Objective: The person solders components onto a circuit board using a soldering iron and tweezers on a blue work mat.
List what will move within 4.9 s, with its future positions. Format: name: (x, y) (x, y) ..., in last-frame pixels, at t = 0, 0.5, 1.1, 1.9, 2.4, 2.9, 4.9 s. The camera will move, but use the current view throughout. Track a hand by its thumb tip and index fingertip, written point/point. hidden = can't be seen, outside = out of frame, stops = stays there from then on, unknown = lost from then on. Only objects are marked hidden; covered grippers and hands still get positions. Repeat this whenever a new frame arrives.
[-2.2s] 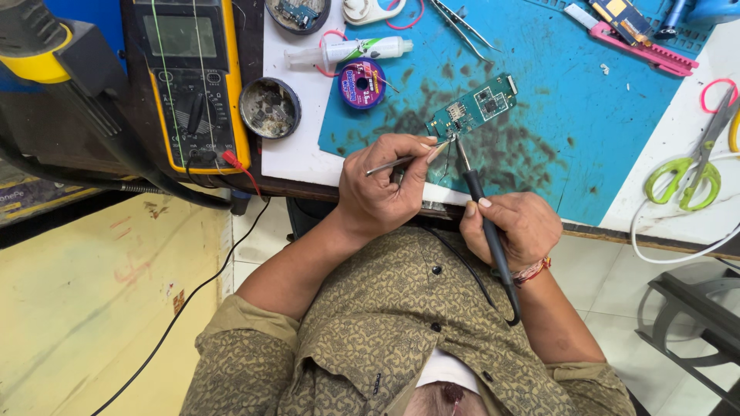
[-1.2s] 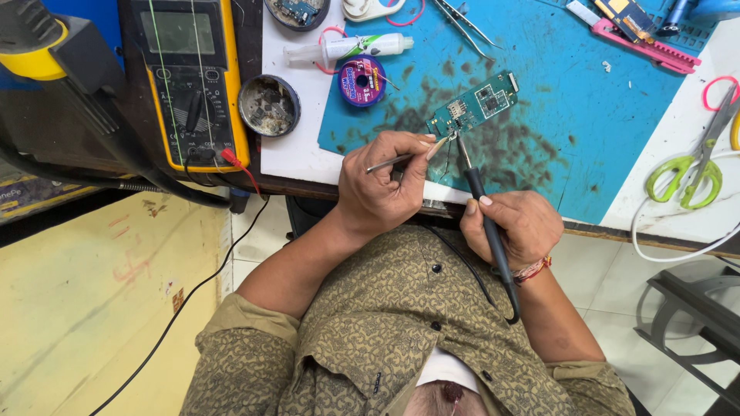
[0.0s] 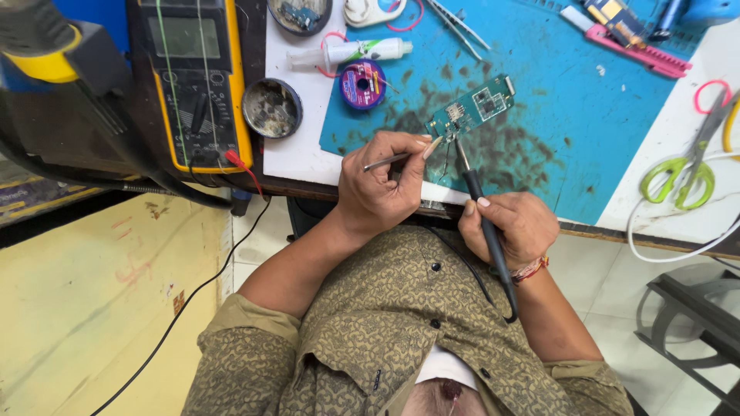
black-handled soldering iron: (482, 211) (483, 222) (527, 217) outside hidden hidden hidden
metal tweezers: (404, 156) (408, 148) (411, 141) (313, 154) (276, 183) (332, 163) outside
left hand: (425, 149)/(413, 145) (433, 145)/(420, 141) (438, 137)/(425, 129) (341, 147)/(322, 138) (302, 174)/(282, 167) (365, 155)/(360, 150) unknown
right hand: (473, 197)/(484, 205) (472, 203)/(484, 206) (518, 187)/(531, 189) outside unknown

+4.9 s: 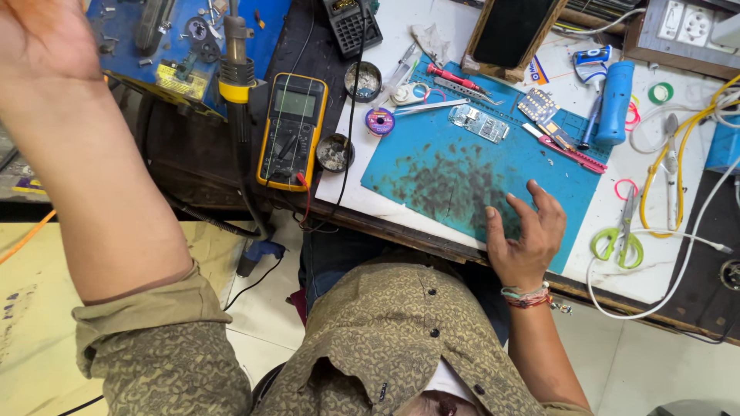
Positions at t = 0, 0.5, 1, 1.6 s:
black and pink phone: hidden (246, 55) (604, 161) (564, 100)
right hand: (491, 210)/(510, 198) (493, 218)/(507, 204) (580, 183)/(582, 177) (550, 129)/(570, 120)

